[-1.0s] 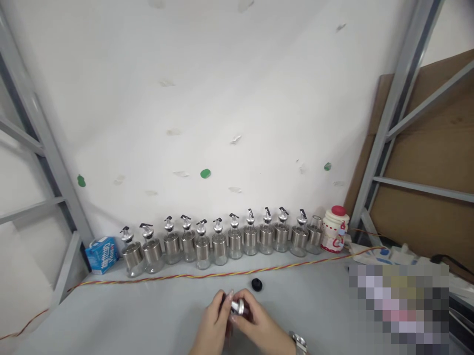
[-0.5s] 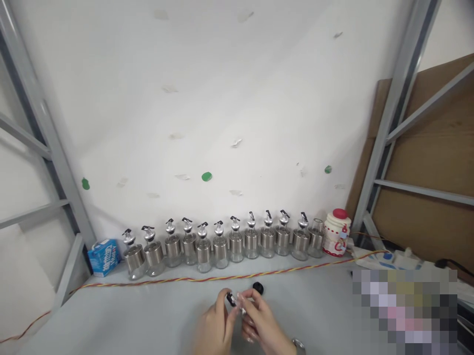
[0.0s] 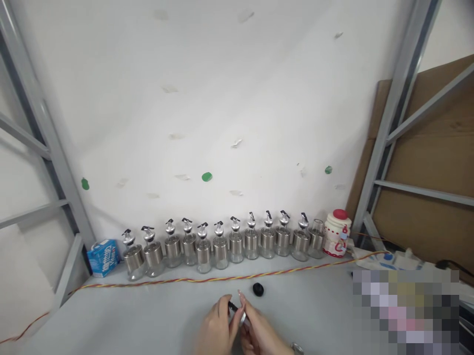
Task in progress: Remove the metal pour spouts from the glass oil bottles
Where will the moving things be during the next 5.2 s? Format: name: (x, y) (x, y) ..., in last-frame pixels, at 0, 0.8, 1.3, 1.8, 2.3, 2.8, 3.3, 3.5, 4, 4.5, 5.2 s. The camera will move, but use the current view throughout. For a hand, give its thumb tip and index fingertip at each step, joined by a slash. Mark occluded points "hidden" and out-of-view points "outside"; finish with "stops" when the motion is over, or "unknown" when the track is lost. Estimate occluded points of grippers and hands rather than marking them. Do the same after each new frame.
metal pour spout: (241, 316) (245, 320) (242, 317) (242, 318) (248, 300) (238, 308) (237, 308) (236, 308) (236, 307) (235, 307) (233, 303)
black spout lever: (233, 307) hidden hidden hidden (224, 301) (228, 297) (233, 293) stops
small black spout cap: hidden hidden hidden hidden (241, 292) (232, 306) hidden hidden hidden hidden hidden
left hand: (238, 309)/(233, 299) (236, 307)/(235, 310) (230, 308)/(235, 306) (232, 313)/(239, 308) (220, 284)/(225, 299) (227, 291)/(229, 295) (229, 296)/(235, 302) (231, 300)/(235, 313) (231, 302)/(234, 315) (231, 302)/(235, 313) (224, 298)/(229, 305)
right hand: (240, 291)/(240, 328) (241, 294)/(239, 321) (239, 295)/(237, 318) (241, 295)/(238, 319) (249, 285)/(248, 314) (241, 313)/(236, 307) (242, 310)/(236, 308) (241, 310)/(236, 308) (241, 310)/(236, 307) (241, 310)/(235, 306) (235, 318)/(231, 292)

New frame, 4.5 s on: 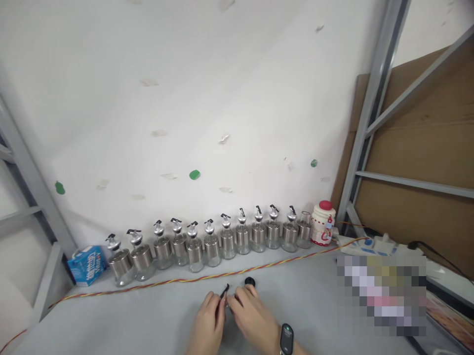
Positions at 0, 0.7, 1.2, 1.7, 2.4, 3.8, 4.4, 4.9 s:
metal pour spout: (227, 304) (225, 300) (227, 309) (226, 297) (227, 298) (230, 282) stops
glass oil bottle with steel sleeve: (290, 236) (290, 236) (290, 236) (290, 236) (290, 236) (290, 236) (291, 236) (273, 256)
metal pour spout: (292, 215) (292, 215) (292, 215) (292, 215) (292, 215) (292, 215) (292, 216) (267, 235)
black spout lever: (293, 209) (293, 209) (293, 209) (293, 209) (293, 209) (293, 209) (293, 210) (265, 230)
left hand: (223, 299)/(227, 310) (216, 296)/(221, 302) (216, 300)/(220, 310) (221, 300)/(225, 309) (222, 300)/(226, 307) (215, 299)/(216, 303) (216, 296)/(216, 292) (218, 296)/(215, 286)
right hand: (233, 307)/(227, 303) (227, 315)/(222, 290) (229, 318)/(223, 309) (235, 302)/(227, 293) (235, 301)/(227, 292) (246, 290)/(237, 274) (289, 235)/(300, 229) unknown

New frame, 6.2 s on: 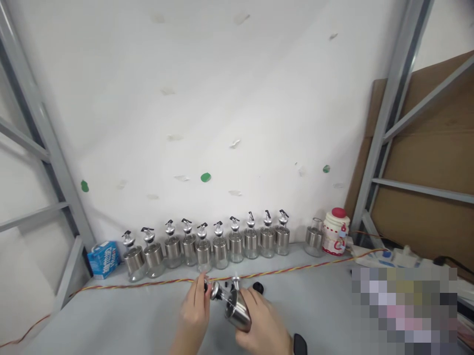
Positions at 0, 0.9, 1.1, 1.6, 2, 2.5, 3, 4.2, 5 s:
glass oil bottle with steel sleeve: (238, 314) (242, 308) (243, 306) (234, 334) (241, 327) (239, 329) (243, 329) (245, 324) (268, 286)
metal pour spout: (215, 290) (220, 280) (223, 276) (212, 295) (215, 289) (214, 292) (217, 294) (222, 287) (212, 291)
black spout lever: (206, 286) (210, 297) (209, 297) hidden hidden hidden hidden hidden hidden
black ribbed spout stopper: (220, 294) (225, 286) (228, 282) (216, 301) (219, 295) (218, 297) (221, 300) (224, 293) (215, 297)
left hand: (208, 290)/(205, 274) (209, 282)/(210, 297) (211, 284)/(212, 294) (212, 278)/(225, 277) (211, 280)/(221, 278) (207, 280)/(210, 294) (209, 278)/(208, 295) (217, 280)/(228, 277) (213, 280)/(215, 282)
right hand: (247, 329)/(236, 299) (248, 328)/(241, 299) (247, 324)/(242, 300) (245, 347)/(229, 339) (249, 319)/(233, 338) (247, 328)/(234, 344) (248, 351)/(241, 328) (250, 319)/(239, 337) unknown

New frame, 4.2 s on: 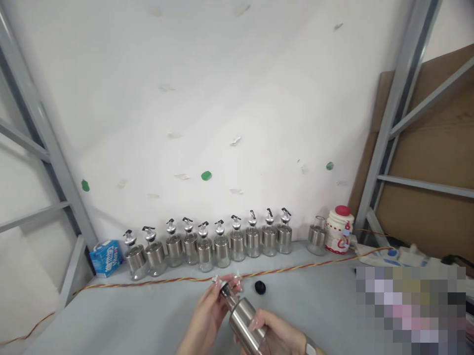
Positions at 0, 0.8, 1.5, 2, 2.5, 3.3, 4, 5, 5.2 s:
glass oil bottle with steel sleeve: (247, 324) (270, 286) (288, 255) (296, 245) (301, 239) stops
metal pour spout: (223, 287) (214, 291) (203, 285) (210, 291) (210, 292) (233, 309) stops
black ribbed spout stopper: (226, 292) (217, 296) (206, 290) (212, 296) (213, 298) (233, 316) (238, 316) (233, 319) (236, 315)
left hand: (219, 279)/(230, 276) (215, 279)/(217, 281) (204, 277)/(207, 277) (210, 280)/(213, 282) (211, 279)/(215, 284) (232, 291)/(238, 298) (237, 292)/(241, 302) (232, 294)/(239, 307) (234, 294)/(238, 301)

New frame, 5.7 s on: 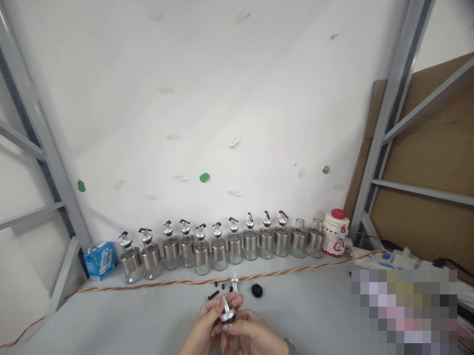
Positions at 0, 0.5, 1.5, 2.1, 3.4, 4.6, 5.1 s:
metal pour spout: (227, 313) (230, 307) (205, 292) hidden hidden hidden hidden
black ribbed spout stopper: (229, 320) (235, 320) (265, 289) stops
glass oil bottle with steel sleeve: (281, 242) (281, 242) (281, 242) (281, 241) (231, 331) hidden (227, 344)
metal pour spout: (282, 220) (282, 220) (282, 220) (282, 222) (215, 289) (208, 303) (204, 304)
black spout lever: (284, 214) (284, 214) (284, 214) (283, 216) (210, 280) (204, 295) (201, 298)
left hand: (225, 296)/(233, 297) (231, 293)/(233, 297) (208, 288)/(207, 274) (210, 290)/(210, 275) (213, 284)/(218, 279) (205, 278)/(209, 291) (204, 277)/(207, 293)
right hand: (228, 327)/(219, 331) (230, 321)/(228, 329) (281, 248)/(284, 235) (278, 238)/(286, 230) outside/(223, 329) unknown

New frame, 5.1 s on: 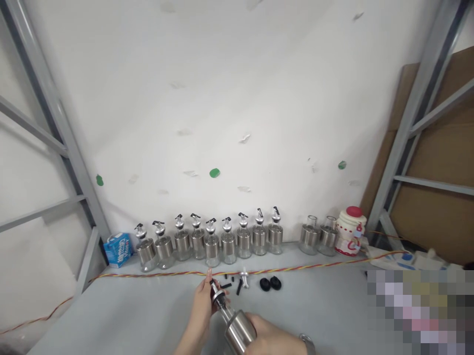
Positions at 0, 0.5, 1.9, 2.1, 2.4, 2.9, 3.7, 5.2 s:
glass oil bottle with steel sleeve: (241, 332) (245, 330) hidden hidden (288, 289) (251, 323) (248, 336) (251, 328)
metal pour spout: (218, 294) (220, 292) hidden hidden (268, 247) (227, 286) (220, 303) (225, 290)
black spout lever: (214, 288) (214, 285) (210, 284) (201, 281) (220, 293) (232, 310) stops
left hand: (215, 269)/(218, 284) (214, 271)/(217, 284) (210, 269)/(210, 276) (200, 264)/(200, 273) (228, 287)/(227, 290) (215, 272)/(218, 266) (212, 270)/(214, 278) (222, 273)/(225, 278)
right hand: outside/(233, 335) outside/(243, 337) unknown

